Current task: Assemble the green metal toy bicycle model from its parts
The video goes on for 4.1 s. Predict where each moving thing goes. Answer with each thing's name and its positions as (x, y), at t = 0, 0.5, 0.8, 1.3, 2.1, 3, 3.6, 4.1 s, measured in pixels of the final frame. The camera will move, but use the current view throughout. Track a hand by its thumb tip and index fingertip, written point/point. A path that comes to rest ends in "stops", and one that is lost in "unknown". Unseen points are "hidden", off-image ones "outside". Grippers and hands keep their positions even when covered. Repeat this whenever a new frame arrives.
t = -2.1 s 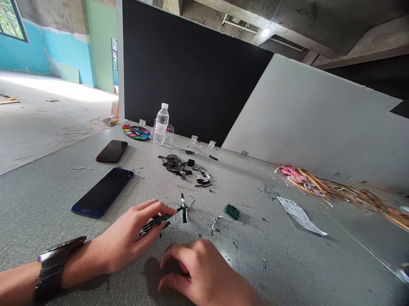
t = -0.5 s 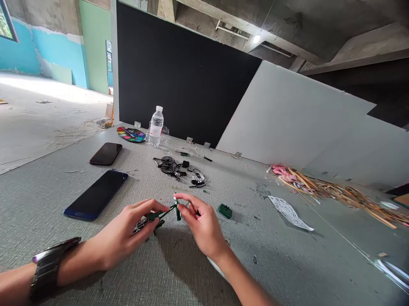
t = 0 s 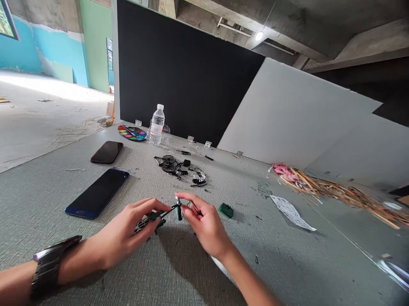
small black screwdriver: (199, 212) (199, 211) (205, 215) (216, 221) (193, 245) (194, 251) stops
right hand: (182, 206)/(174, 197) (179, 205)/(175, 198) (179, 204)/(175, 196) (198, 211)/(200, 220) (187, 248)/(183, 248) (190, 254)/(180, 254) (191, 255)/(179, 254) (191, 258)/(177, 255)

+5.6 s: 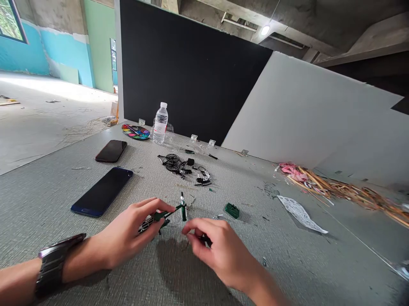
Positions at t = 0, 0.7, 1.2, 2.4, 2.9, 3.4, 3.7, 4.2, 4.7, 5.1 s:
green toy bicycle model: (159, 218) (159, 218) (159, 218) (159, 218) (159, 218) (160, 219) (161, 221) (160, 232) stops
small black screwdriver: (206, 241) (202, 225) (200, 225) (198, 224) (203, 225) (203, 219) (202, 217) (200, 218) (203, 221) (226, 213)
left hand: (162, 218)/(174, 215) (164, 218)/(174, 214) (163, 217)/(174, 214) (162, 218)/(173, 214) (163, 218)/(174, 213) (163, 220)/(175, 215) (166, 223)/(178, 215) (157, 246)/(177, 196) (161, 250)/(177, 202) (160, 250)/(178, 203)
right hand: (192, 238)/(182, 238) (190, 212)/(185, 210) (189, 211)/(185, 209) (187, 211)/(184, 209) (191, 211)/(187, 209) (185, 211)/(184, 196) (185, 210)/(180, 200) (183, 213)/(177, 202) (184, 214)/(177, 198) (213, 204)/(213, 213)

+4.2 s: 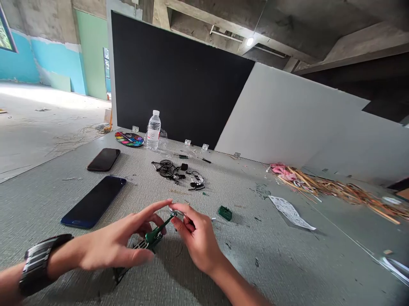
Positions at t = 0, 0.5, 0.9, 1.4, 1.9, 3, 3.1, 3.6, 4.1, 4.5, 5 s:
small black screwdriver: (190, 222) (193, 224) (215, 215) (205, 233) (196, 224) (199, 228) (197, 233) (198, 230) (196, 231) (195, 234) (193, 236)
left hand: (148, 252)/(167, 202) (152, 256)/(168, 207) (151, 256)/(169, 208) stops
right hand: (174, 218)/(168, 207) (175, 218)/(169, 203) (202, 207)/(203, 216) (202, 249)/(201, 246) (191, 233)/(190, 237) (191, 229)/(186, 229) (192, 235)/(183, 235) (191, 233)/(184, 230) (189, 232)/(184, 236) (193, 228)/(187, 230) (194, 237)/(187, 233)

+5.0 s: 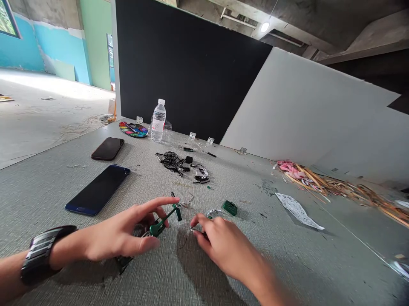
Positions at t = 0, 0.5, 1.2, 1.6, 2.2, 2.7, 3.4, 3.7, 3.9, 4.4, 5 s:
small black screwdriver: (199, 230) (201, 230) hidden hidden (203, 220) (199, 224) (196, 223) (194, 222) (193, 217) (194, 221) (194, 217)
right hand: (200, 231)/(192, 226) (201, 228)/(192, 225) (204, 231)/(196, 234) (202, 229)/(195, 233) (200, 216)/(188, 213) (190, 216)/(181, 212) (187, 216)/(180, 213) (183, 213)/(179, 213) (183, 210)/(178, 218) (186, 215)/(184, 219) (186, 207)/(179, 220)

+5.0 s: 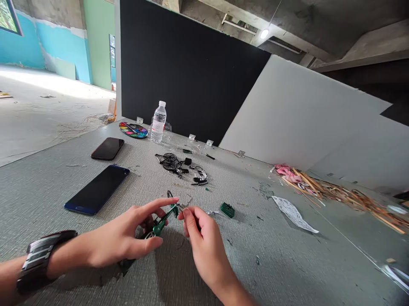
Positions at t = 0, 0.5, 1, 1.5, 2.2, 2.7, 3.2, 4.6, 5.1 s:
small black screwdriver: (192, 218) (191, 220) (191, 220) (193, 219) (190, 218) (188, 214) (184, 212) (190, 215) (182, 207)
right hand: (185, 208)/(178, 220) (184, 213)/(179, 224) (184, 213)/(184, 224) (185, 210)/(182, 225) (183, 214)/(180, 224) (184, 213)/(181, 221) (190, 221)/(181, 214) (184, 212)/(182, 218) (186, 216)/(179, 203)

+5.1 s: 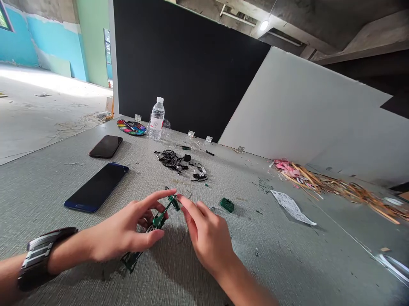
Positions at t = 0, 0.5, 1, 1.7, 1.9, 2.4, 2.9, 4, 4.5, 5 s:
green toy bicycle model: (156, 224) (155, 222) (153, 222) (154, 222) (154, 222) (154, 221) (155, 221) (149, 236) (148, 236) (162, 212)
small black screwdriver: (181, 202) (185, 213) (186, 216) (183, 210) (182, 210) (187, 215) (191, 213) (196, 209) (195, 210) (206, 204)
left hand: (165, 231)/(175, 192) (166, 228)/(174, 190) (164, 229)/(173, 190) (164, 229)/(171, 189) (164, 230)/(171, 189) (164, 230)/(171, 188) (165, 231)/(173, 187) (147, 226)/(174, 208) (146, 226)/(173, 211) (159, 208)/(163, 203)
right hand: (186, 211)/(178, 199) (190, 217)/(181, 207) (181, 211)/(177, 217) (188, 215)/(181, 207) (185, 213)/(182, 218) (182, 209)/(183, 219) (182, 205)/(184, 218) (176, 218)/(192, 220) (175, 218)/(189, 222) (186, 209)/(201, 215)

